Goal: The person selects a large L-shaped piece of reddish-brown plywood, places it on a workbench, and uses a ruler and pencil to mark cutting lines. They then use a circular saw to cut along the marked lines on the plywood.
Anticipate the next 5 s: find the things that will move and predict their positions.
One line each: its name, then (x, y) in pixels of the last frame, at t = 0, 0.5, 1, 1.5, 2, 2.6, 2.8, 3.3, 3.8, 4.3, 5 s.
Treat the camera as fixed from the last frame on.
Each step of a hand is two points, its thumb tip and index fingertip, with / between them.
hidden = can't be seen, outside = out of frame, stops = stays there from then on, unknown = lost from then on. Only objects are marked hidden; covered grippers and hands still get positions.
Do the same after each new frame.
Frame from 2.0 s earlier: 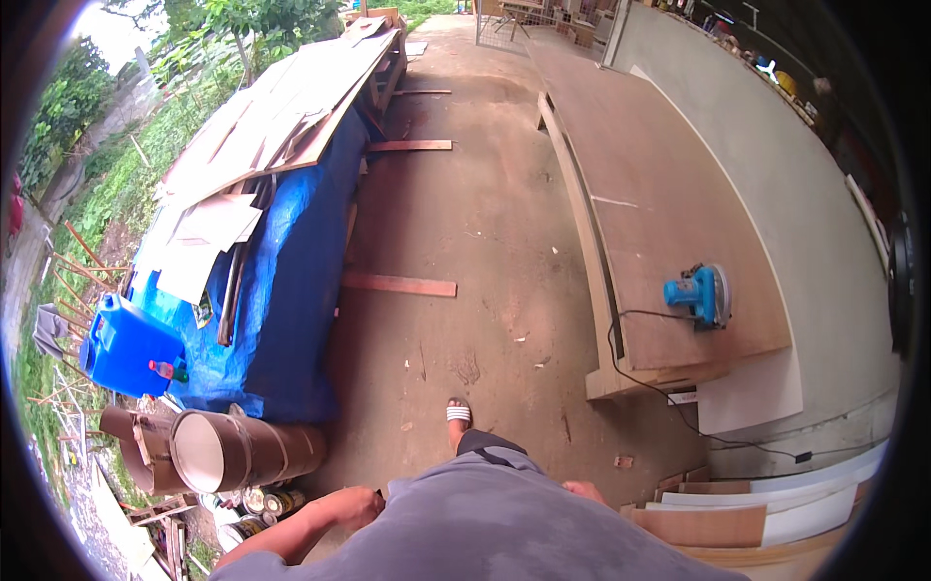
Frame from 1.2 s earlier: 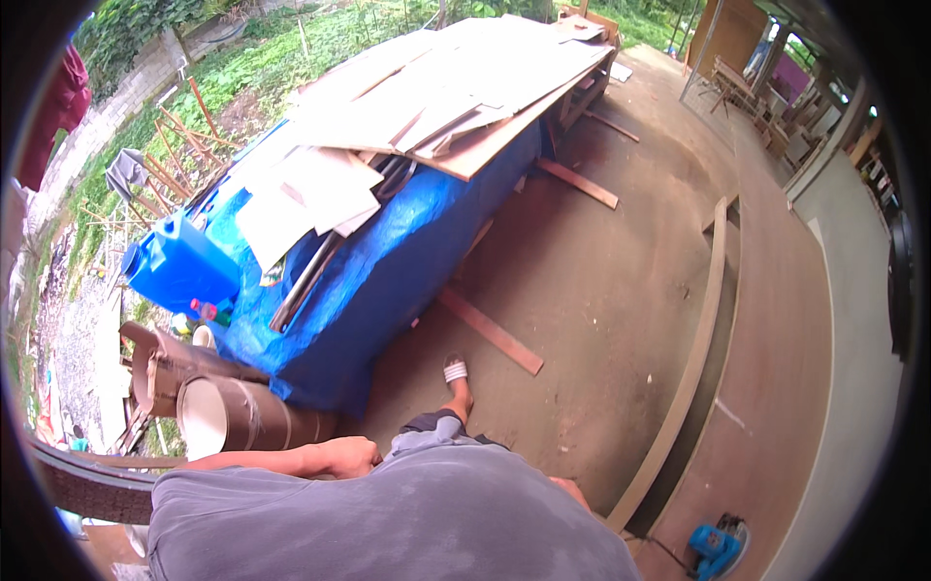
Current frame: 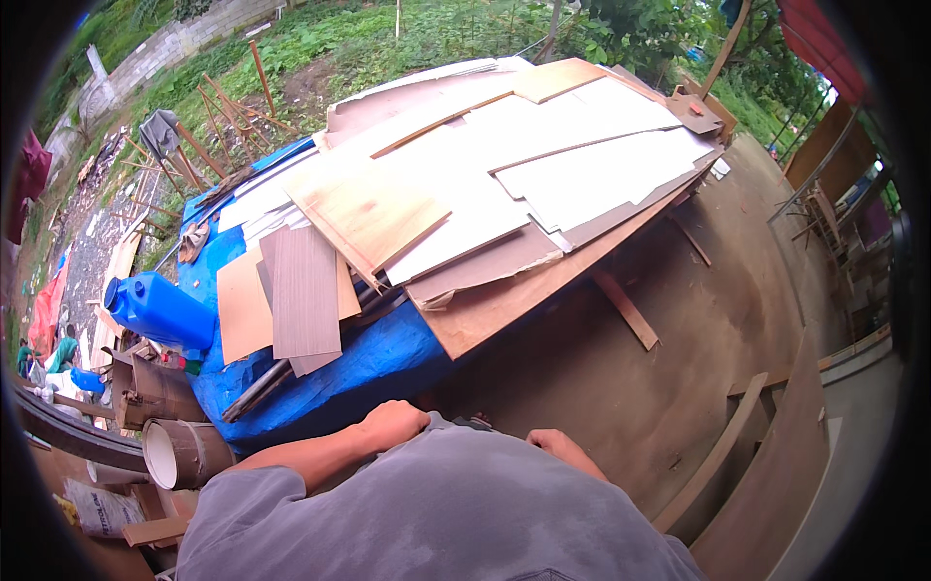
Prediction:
L-shaped reddish-brown plywood with white back: (415, 121) (415, 121) (409, 123) (446, 116) (451, 125) (441, 109) (438, 111) (486, 162) (505, 156) (482, 154) (456, 203)
left hand: (421, 433)/(417, 433) (423, 381)/(415, 395) (359, 261)/(366, 268) (388, 277)/(393, 280) (385, 281)/(394, 286) (358, 215)/(372, 223) (392, 238)/(405, 244) (498, 400)/(502, 407) (499, 410)/(497, 432) (364, 286)/(345, 284) (344, 373)/(338, 383)
right hand: (526, 448)/(532, 454) (538, 424)/(545, 430) (548, 420)/(554, 426) (528, 430)/(533, 433) (557, 453)/(560, 454) (539, 410)/(543, 409) (538, 400)/(540, 399) (563, 444)/(552, 445) (530, 448)/(515, 435) (530, 412)/(520, 406) (557, 508)/(551, 502)

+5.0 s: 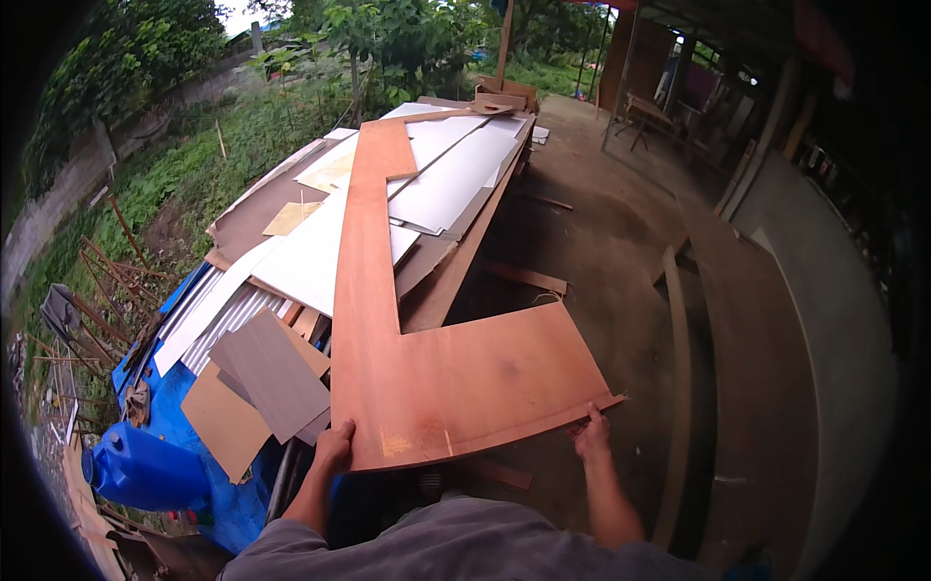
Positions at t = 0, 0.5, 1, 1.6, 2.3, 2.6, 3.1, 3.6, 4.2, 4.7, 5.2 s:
L-shaped reddish-brown plywood with white back: (365, 232) (388, 305) (378, 312) (377, 308) (354, 330) (369, 319) (365, 319) (361, 311) (361, 318) (356, 318) (351, 336)
left hand: (349, 419)/(347, 437) (391, 527)/(390, 535) (397, 536)/(397, 547) (395, 535)/(396, 545) (324, 535)/(327, 545) (352, 537)/(347, 548) (368, 539)/(362, 551) (378, 541)/(376, 550) (373, 538)/(365, 550) (367, 537)/(367, 546) (341, 548)/(340, 560)
right hand: (592, 401)/(583, 404) (632, 481)/(623, 477) (661, 489)/(649, 483) (656, 489)/(643, 488) (585, 546)/(571, 546) (615, 505)/(600, 506) (631, 503)/(614, 496) (662, 501)/(642, 491) (632, 497)/(613, 491) (644, 502)/(634, 499) (626, 514)/(621, 510)

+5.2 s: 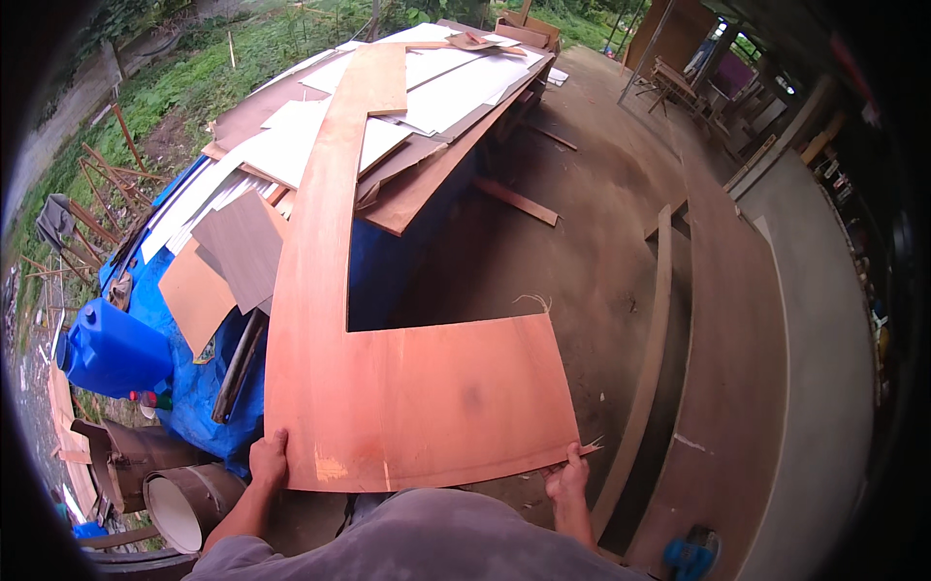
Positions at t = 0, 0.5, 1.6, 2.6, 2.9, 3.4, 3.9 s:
L-shaped reddish-brown plywood with white back: (323, 203) (329, 228) (292, 306) (501, 375) (509, 324) (489, 295) (471, 267)
left hand: (281, 427)/(280, 443) (307, 469)/(302, 483) (276, 533)/(276, 537) (563, 536)/(560, 544) (598, 507)/(597, 520) (546, 510)/(547, 508) (420, 267)/(427, 287)
right hand: (575, 443)/(570, 438) (583, 465)/(576, 455) (560, 553)/(558, 544) (622, 563)/(612, 548) outside (617, 470)/(621, 462) (563, 343)/(569, 341)

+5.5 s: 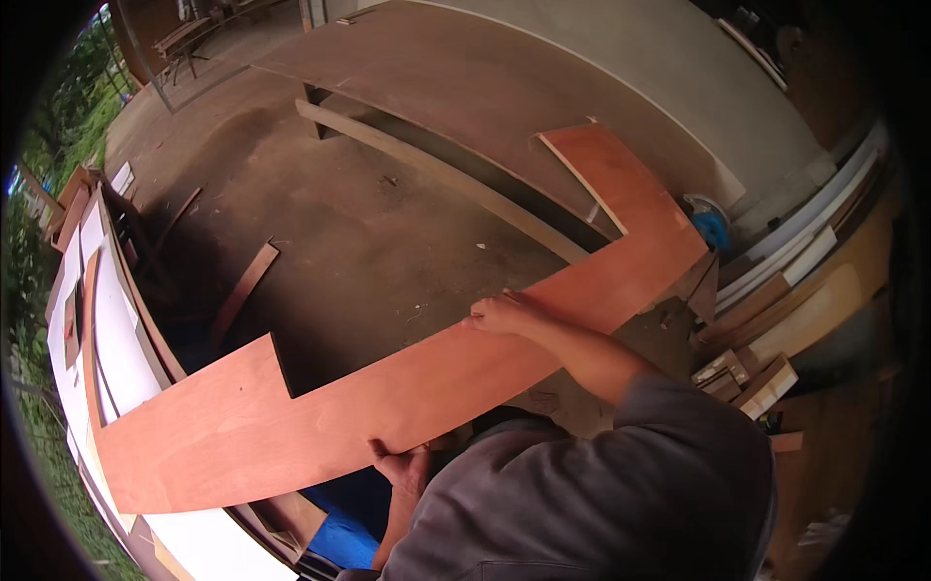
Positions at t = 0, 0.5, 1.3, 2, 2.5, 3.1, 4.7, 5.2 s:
L-shaped reddish-brown plywood with white back: (422, 385) (404, 396) (379, 357) (382, 336) (359, 296) (225, 73) outside outside
left hand: (366, 438)/(385, 416) (372, 435)/(397, 413) (431, 430)/(438, 418) (233, 401)/(240, 392) (173, 421)/(163, 379) (52, 274)/(71, 243) unknown
right hand: (467, 326)/(479, 320) (548, 398)/(547, 404) (442, 297)/(435, 309) (465, 266)/(454, 278) (537, 164)/(536, 171) (563, 95)/(504, 68) unknown

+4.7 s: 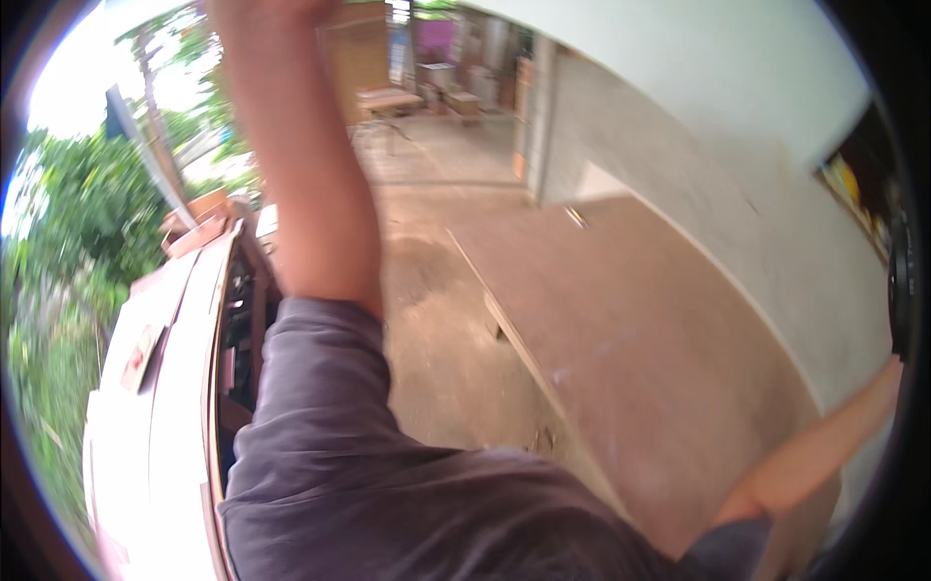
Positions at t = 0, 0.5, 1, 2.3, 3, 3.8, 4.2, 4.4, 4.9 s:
L-shaped reddish-brown plywood with white back: (698, 65) (815, 74) (802, 180) (671, 340) (640, 365) (562, 257) stops
left hand: outside outside (425, 64)/(433, 51) (562, 266)/(574, 268) (552, 324)/(556, 326) (511, 325)/(497, 309) (424, 341)/(415, 326) (405, 332)/(397, 320) (381, 294)/(376, 290)

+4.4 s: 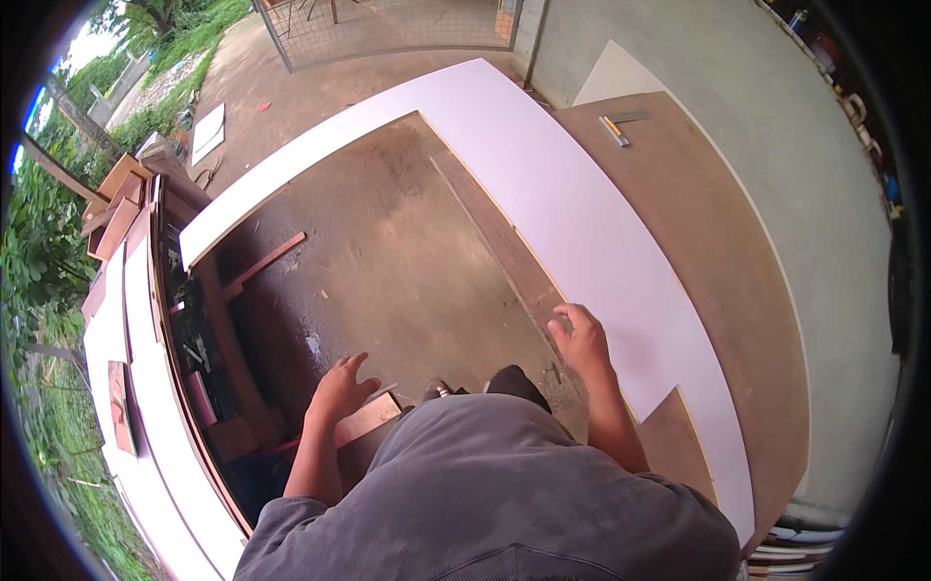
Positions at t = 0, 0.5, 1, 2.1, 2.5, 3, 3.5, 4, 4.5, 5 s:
metal try square ruler: (620, 123) (620, 123) (615, 132) (518, 90) (444, 75) (396, 129) (392, 121) (400, 127) stops
yellow pencil: (612, 129) (612, 129) (609, 140) (504, 109) (505, 78) (477, 96) (468, 97) (453, 101) (435, 97) (415, 99)
left hand: (376, 384)/(360, 354) (329, 309)/(321, 289) (330, 247)/(321, 237) (514, 110)/(523, 118) (412, 67)/(417, 82) (384, 118)/(384, 125) (376, 120)/(372, 126) stops
right hand: (553, 323)/(560, 310) (604, 148)/(610, 146) (609, 148)/(616, 147) (504, 122)/(513, 123) (506, 92)/(516, 100) (484, 109)/(489, 116) (477, 112)/(475, 116) (461, 120)/(463, 118) (446, 114)/(446, 111) (424, 116)/(425, 110)

